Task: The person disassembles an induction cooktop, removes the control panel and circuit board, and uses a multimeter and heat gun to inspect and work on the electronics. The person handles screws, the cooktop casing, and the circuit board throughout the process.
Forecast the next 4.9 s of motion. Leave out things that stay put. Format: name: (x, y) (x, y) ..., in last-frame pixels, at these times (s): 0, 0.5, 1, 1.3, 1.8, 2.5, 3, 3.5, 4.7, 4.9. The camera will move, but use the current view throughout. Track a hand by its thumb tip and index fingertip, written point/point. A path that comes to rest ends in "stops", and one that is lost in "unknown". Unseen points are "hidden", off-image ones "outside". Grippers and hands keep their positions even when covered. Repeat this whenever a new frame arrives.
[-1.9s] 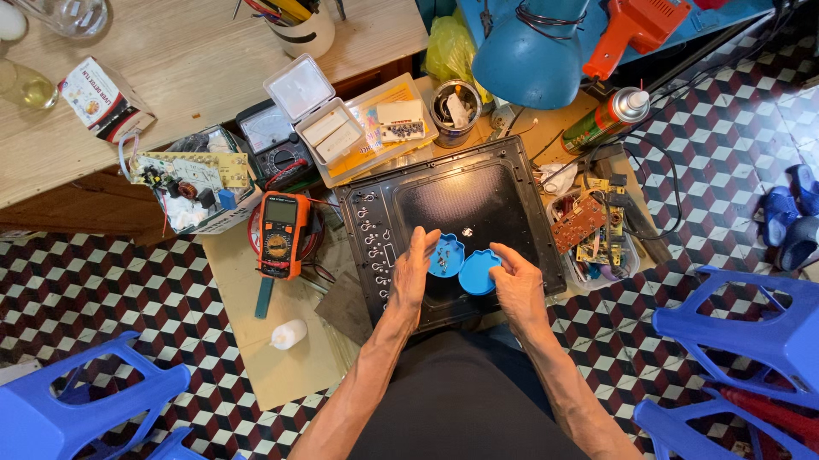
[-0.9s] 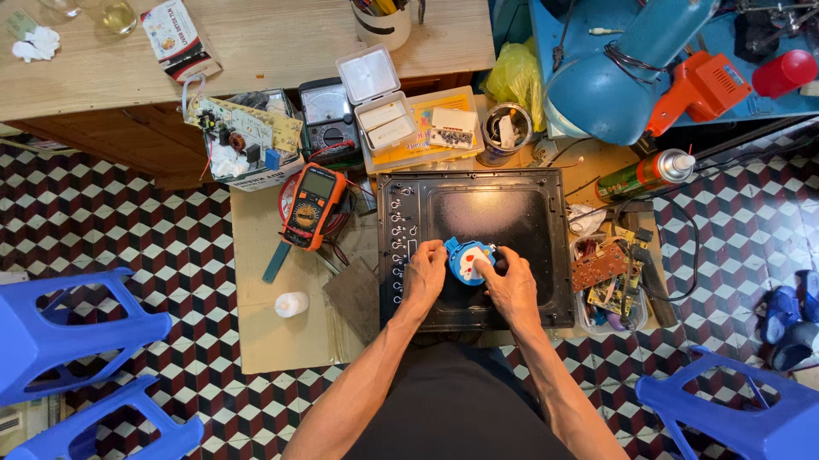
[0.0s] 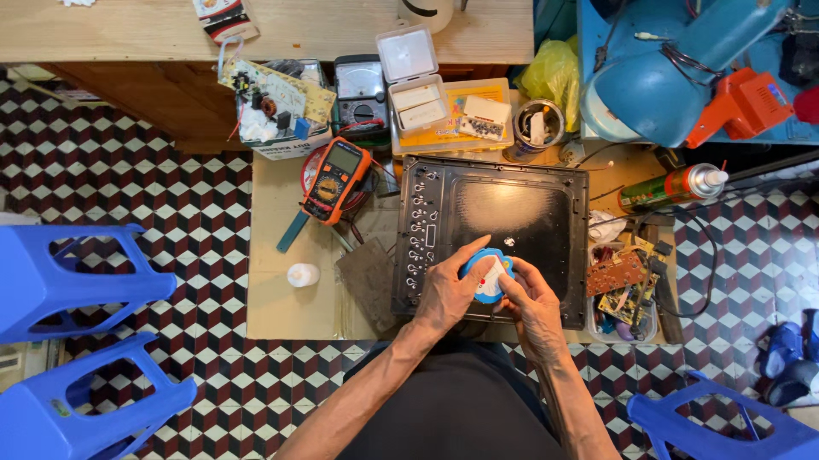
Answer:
small round blue container with cartoon lid: (488, 275) (386, 305) (339, 297) stops
orange digital multimeter: (334, 180) (334, 180) (334, 180) (334, 180) (347, 175) (310, 184) (350, 174) (349, 185) stops
black induction cooktop top cover: (491, 243) (491, 243) (491, 243) (491, 243) (491, 243) (491, 243) (491, 243) (505, 245) (193, 276) (195, 291)
left hand: (492, 263)/(488, 243) (352, 313)/(352, 300) (290, 322)/(281, 315) (299, 269)/(278, 258) (346, 198)/(312, 161) (320, 203)/(280, 168) (355, 196)/(339, 167) (415, 225)/(418, 232) (166, 372)/(132, 311) (149, 365)/(123, 312)
right hand: (505, 280)/(504, 260) (432, 314)/(438, 283) (461, 324)/(467, 306) (488, 325)/(494, 310) (506, 303)/(514, 292) (493, 283)/(500, 275) (548, 312)/(554, 304) (588, 252)/(594, 254) (338, 290)/(324, 254) (339, 294)/(326, 261)

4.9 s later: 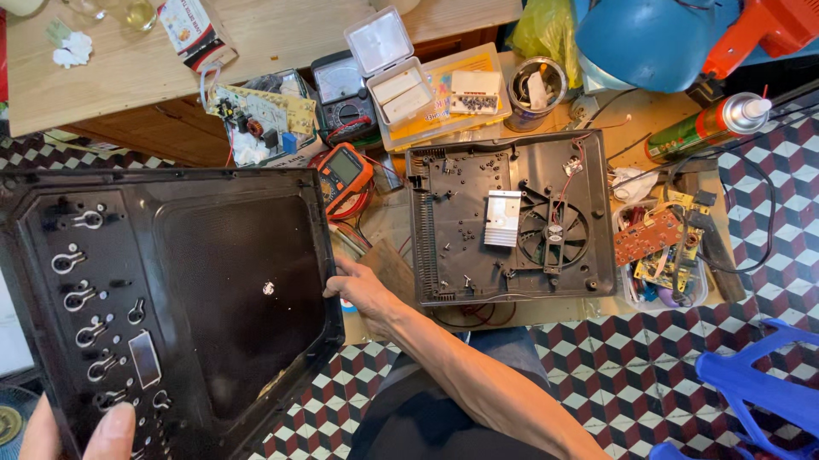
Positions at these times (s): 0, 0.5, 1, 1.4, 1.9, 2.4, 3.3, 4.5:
black induction cooktop top cover: (179, 313) (281, 289) (332, 187) (296, 87) (274, 70) (314, 105) stops
left hand: (123, 399)/(93, 350) (191, 323)/(196, 319) (245, 219)/(259, 222) (236, 144)/(248, 150) (227, 143)/(239, 139) (232, 218)/(246, 213) (377, 267)/(375, 263) (350, 293)/(352, 294)
right hand: (328, 291)/(312, 260) (386, 229)/(386, 229) (458, 131)/(452, 132) (425, 50)/(422, 57) (423, 56)/(432, 42) (485, 280)/(489, 273) (465, 273)/(468, 264) (481, 276)/(510, 237)

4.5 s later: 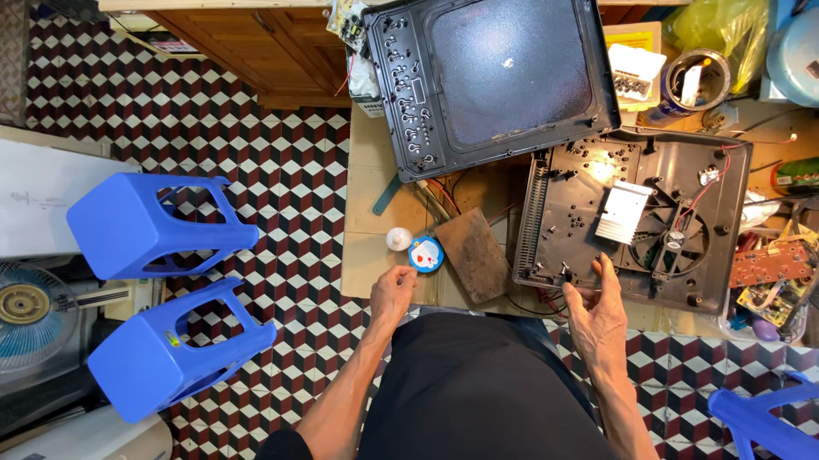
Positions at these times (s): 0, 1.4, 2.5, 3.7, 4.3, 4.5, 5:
black induction cooktop top cover: (493, 77) (503, 55) (617, 244) (638, 183) (631, 188) stops
left hand: (414, 272)/(413, 273) (425, 110)/(424, 109) (492, 328)/(510, 236) (512, 171)/(496, 161) (520, 180)/(512, 164) (520, 179)/(512, 164) (513, 252)/(504, 213)
right hand: (569, 289)/(607, 256) (565, 277)/(580, 254) (693, 273)/(665, 252) (687, 226)/(674, 224) (686, 229)/(674, 229) (687, 228)/(673, 228) (691, 228)/(680, 225)

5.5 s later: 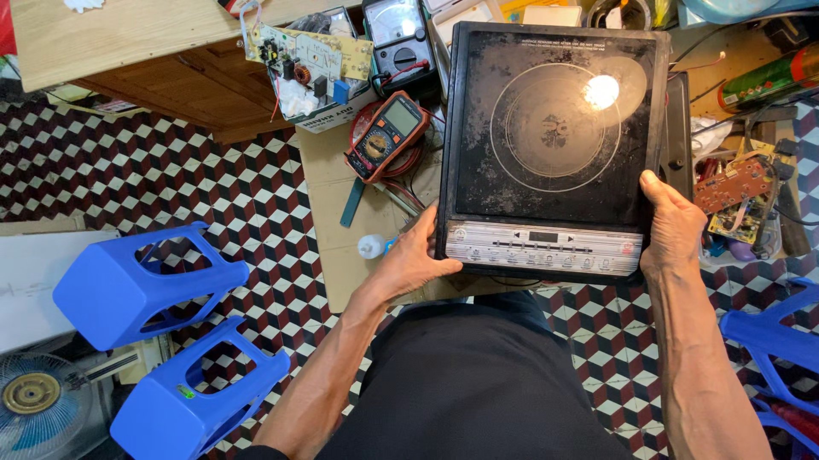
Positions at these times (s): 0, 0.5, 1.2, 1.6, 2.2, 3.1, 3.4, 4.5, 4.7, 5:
left hand: (458, 264)/(447, 199) (449, 255)/(449, 199) (449, 237)/(442, 210) (447, 236)/(438, 208) (455, 240)/(440, 206) (471, 251)/(447, 201) stops
right hand: (646, 177)/(638, 173) (644, 180)/(636, 175) (637, 178)/(630, 173) (633, 177)/(626, 172) (638, 177)/(628, 174) (653, 179)/(642, 175) (655, 179)/(642, 174) (663, 172)/(640, 172) stops

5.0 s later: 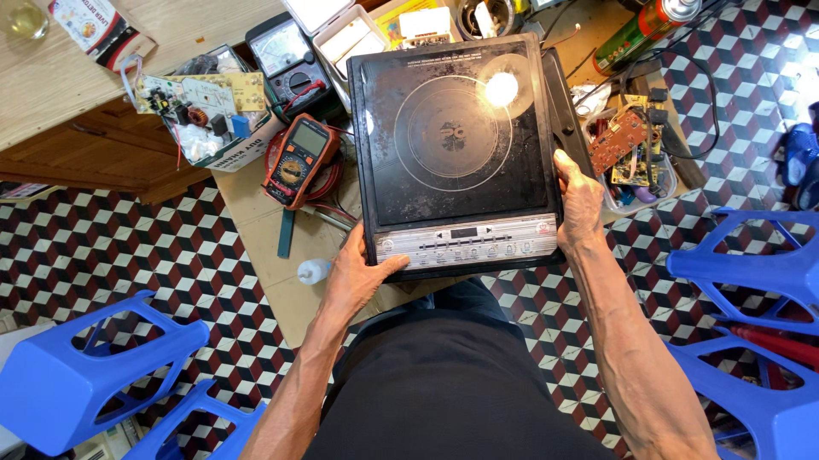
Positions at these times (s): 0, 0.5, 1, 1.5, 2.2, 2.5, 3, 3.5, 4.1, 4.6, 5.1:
black induction cooktop top cover: (456, 156) (455, 160) (463, 155) (400, 151) (287, 36) outside outside outside outside outside outside
left hand: (406, 260)/(381, 216) (408, 262)/(384, 220) (404, 252)/(388, 214) (358, 221)/(337, 211) (279, 137)/(277, 150) (243, 90)/(248, 111) (245, 87)/(252, 102) (255, 108)/(258, 112) (279, 99)/(281, 101) (268, 87)/(279, 86) (257, 160)/(263, 157)
right hand: (562, 154)/(542, 157) (564, 155)/(544, 159) (573, 150)/(558, 147) (524, 129)/(517, 124) (425, 4)/(425, 16) outside outside outside (612, 98)/(602, 96) (563, 136)/(556, 137) (534, 155)/(529, 157)

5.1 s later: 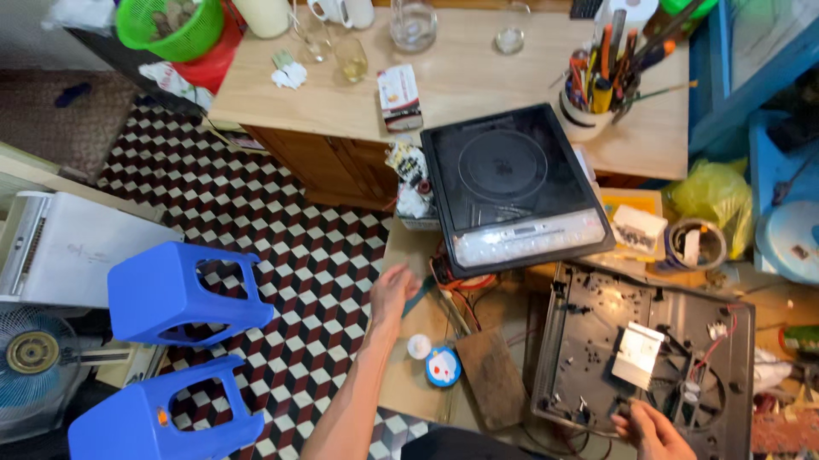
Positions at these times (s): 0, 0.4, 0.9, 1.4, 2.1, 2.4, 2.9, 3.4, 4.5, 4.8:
reddish-brown circuit board: (783, 434) (783, 434) (783, 434) (783, 434) (783, 434) (783, 434) (783, 434) (783, 434) (791, 391) outside
left hand: (405, 268)/(409, 266) (405, 266)/(410, 266) (419, 247)/(426, 251) (542, 293)/(599, 332) outside outside (546, 436)/(523, 446) (752, 456)/(737, 418) (774, 416)/(753, 384) outside/(808, 393)
right hand: (639, 398)/(632, 395) (596, 354)/(586, 354) (574, 274)/(568, 281) (539, 377)/(592, 343) outside outside outside outside (812, 415)/(796, 411) outside/(816, 404)

